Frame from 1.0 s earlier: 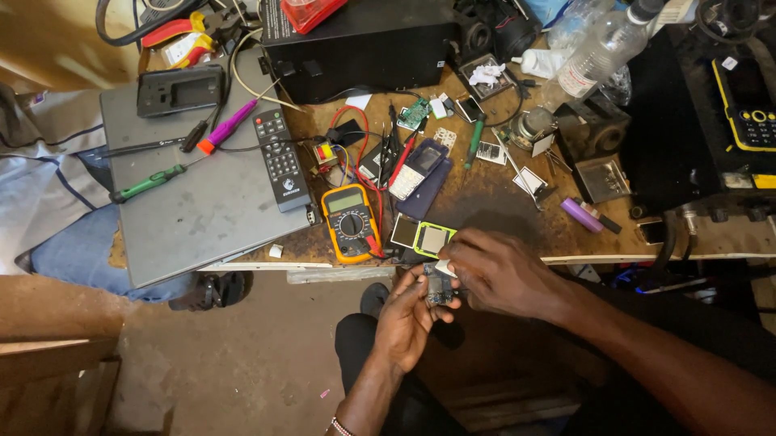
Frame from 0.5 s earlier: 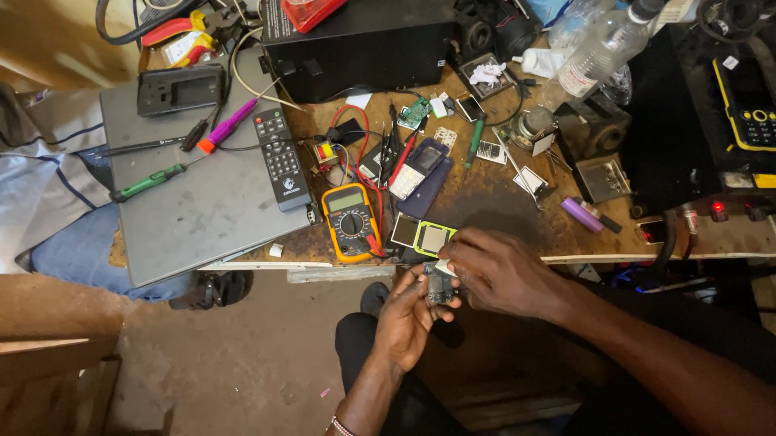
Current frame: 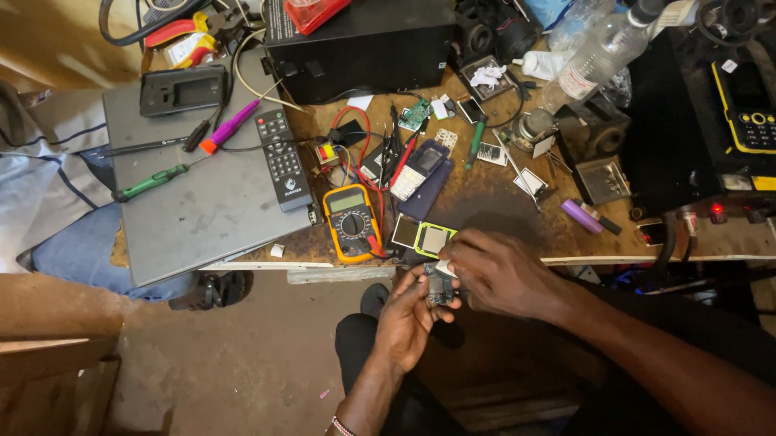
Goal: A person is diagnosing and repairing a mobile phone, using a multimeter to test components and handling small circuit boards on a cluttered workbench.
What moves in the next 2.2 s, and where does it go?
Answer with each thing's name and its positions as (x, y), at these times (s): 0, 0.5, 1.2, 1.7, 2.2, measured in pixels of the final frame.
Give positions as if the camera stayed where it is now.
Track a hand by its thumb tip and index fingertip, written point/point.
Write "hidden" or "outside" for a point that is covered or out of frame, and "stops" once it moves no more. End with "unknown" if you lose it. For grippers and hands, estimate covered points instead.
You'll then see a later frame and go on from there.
right hand: (463, 265)/(443, 257) (462, 265)/(443, 255) (469, 259)/(442, 253) (454, 261)/(437, 247) (448, 264)/(435, 246)

